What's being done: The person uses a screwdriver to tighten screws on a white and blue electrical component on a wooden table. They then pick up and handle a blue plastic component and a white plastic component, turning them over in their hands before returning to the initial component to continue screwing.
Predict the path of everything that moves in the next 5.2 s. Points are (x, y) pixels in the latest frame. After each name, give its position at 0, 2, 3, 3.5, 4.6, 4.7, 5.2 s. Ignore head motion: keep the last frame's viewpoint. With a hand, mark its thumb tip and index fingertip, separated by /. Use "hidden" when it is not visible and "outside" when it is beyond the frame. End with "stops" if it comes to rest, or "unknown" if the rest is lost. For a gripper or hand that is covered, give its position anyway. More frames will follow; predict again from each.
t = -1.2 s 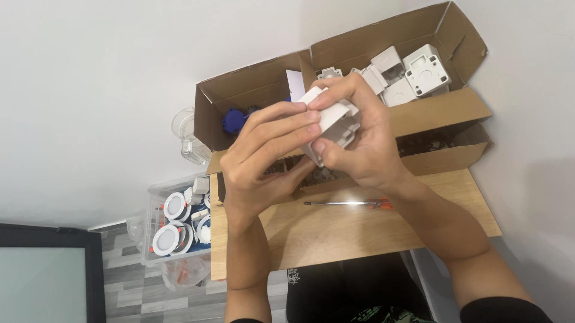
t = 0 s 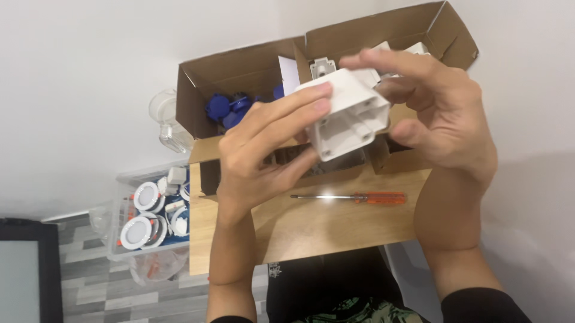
white and blue electrical socket: hidden (160, 211) (174, 199) (120, 238) (295, 256) (295, 254) (295, 246)
left hand: (328, 134)/(321, 106) (111, 189)/(104, 193) (190, 193)/(172, 194) (128, 239)/(127, 220) (293, 253)/(297, 234) (293, 246)/(297, 234) (303, 251)/(286, 223)
right hand: (398, 129)/(370, 58) (336, 213)/(331, 202) (306, 231)/(307, 233) (312, 224)/(313, 226) (299, 257)/(295, 229) stops

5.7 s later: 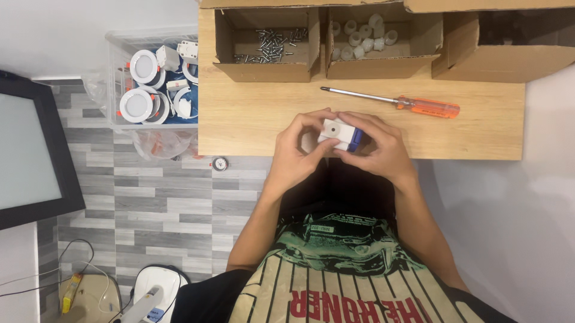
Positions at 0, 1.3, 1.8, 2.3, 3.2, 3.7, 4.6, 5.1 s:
orange-handled screwdriver: (391, 100) (391, 100) (391, 100) (391, 100) (403, 109) (434, 168) (425, 169) (424, 167)
small white plastic cable gland: (332, 130) (336, 129) (339, 122) (364, 29) hidden hidden hidden hidden
left hand: (338, 140)/(329, 126) (344, 142)/(327, 135) (347, 123)/(351, 112) (368, 36)/(368, 32) (359, 153)/(362, 125) stops
right hand: (334, 150)/(341, 116) (336, 151)/(345, 118) (338, 152)/(345, 120) (338, 152)/(347, 118) (427, 123)/(435, 109) (478, 175)/(478, 168) (453, 179)/(458, 168) (466, 177)/(457, 157)

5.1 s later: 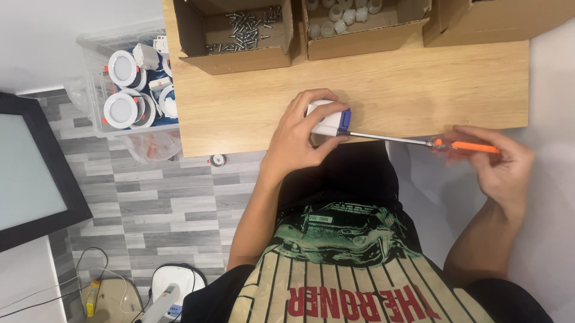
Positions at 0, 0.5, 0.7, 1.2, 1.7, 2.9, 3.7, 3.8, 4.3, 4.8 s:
left hand: (346, 135)/(345, 106) (348, 136)/(345, 107) (348, 136)/(345, 107) (338, 135)/(344, 107) (335, 138)/(343, 103) (339, 131)/(340, 100) stops
right hand: (470, 149)/(459, 128) (453, 159)/(466, 152) (467, 138)/(452, 135) (449, 156)/(468, 138) (454, 152)/(459, 143) (481, 129)/(457, 133) (472, 132)/(461, 133) (468, 138)/(464, 136) (478, 127)/(462, 129) (468, 132)/(460, 126)

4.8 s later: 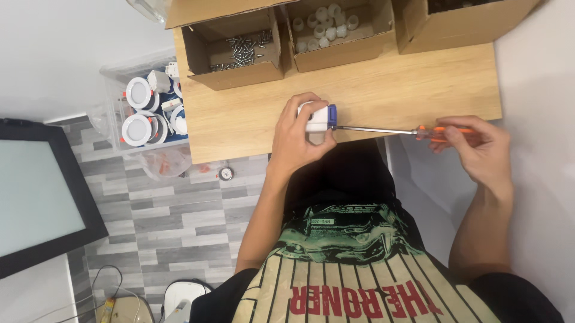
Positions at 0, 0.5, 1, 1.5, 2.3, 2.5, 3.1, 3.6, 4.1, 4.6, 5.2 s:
white and blue electrical socket: (318, 117) (318, 117) (316, 117) (316, 117) (313, 107) stops
orange-handled screwdriver: (411, 133) (417, 134) (429, 130) (427, 131) (421, 119) (414, 122) stops
small metal screw: (334, 127) (334, 128) (264, 62) hidden hidden hidden hidden hidden hidden hidden hidden
left hand: (328, 130)/(326, 105) (337, 130)/(336, 118) (257, 62)/(257, 62) (290, 88)/(286, 89) (319, 120)/(312, 106) (322, 121)/(312, 104) (330, 122)/(323, 99) stops
right hand: (446, 128)/(439, 123) (452, 144)/(458, 132) (471, 144)/(469, 132) (459, 148)/(468, 133) (475, 120)/(473, 113) (464, 121)/(463, 113) (462, 120)/(457, 113) (443, 130)/(442, 115) (456, 109)/(439, 104) (443, 131)/(454, 119) (439, 125)/(445, 115)

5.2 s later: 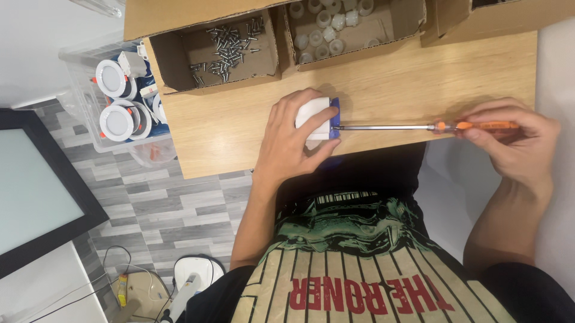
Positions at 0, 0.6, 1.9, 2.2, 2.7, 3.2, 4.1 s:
left hand: (338, 137)/(334, 111) (327, 133)/(334, 111) (327, 132)/(333, 110) (327, 132)/(333, 110) (333, 131)/(334, 109) (329, 130)/(334, 111) (337, 126)/(335, 116)
right hand: (463, 131)/(471, 120) (468, 124)/(468, 118) (476, 122)/(457, 120) (460, 142)/(464, 132) (471, 122)/(459, 122) (460, 156)/(480, 117) (466, 149)/(483, 145)

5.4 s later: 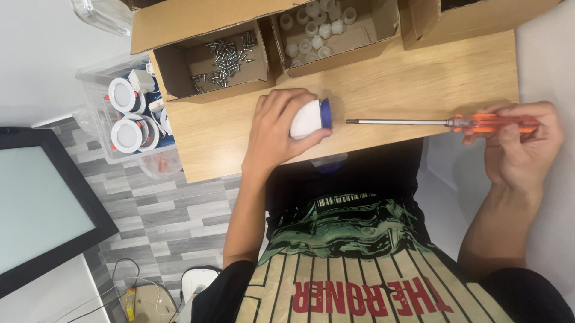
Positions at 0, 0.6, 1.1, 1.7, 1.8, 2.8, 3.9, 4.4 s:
orange-handled screwdriver: (444, 123) (431, 126) (421, 125) (415, 127) stops
left hand: (332, 131)/(315, 100) (326, 124)/(323, 113) (325, 124)/(327, 115) (321, 125)/(329, 114) stops
right hand: (505, 124)/(506, 116) (491, 133)/(494, 117) (477, 131)/(480, 115) (456, 137)/(457, 119) (454, 139)/(459, 118) (455, 135)/(462, 118) (448, 144)/(461, 117) (453, 132)/(463, 115)

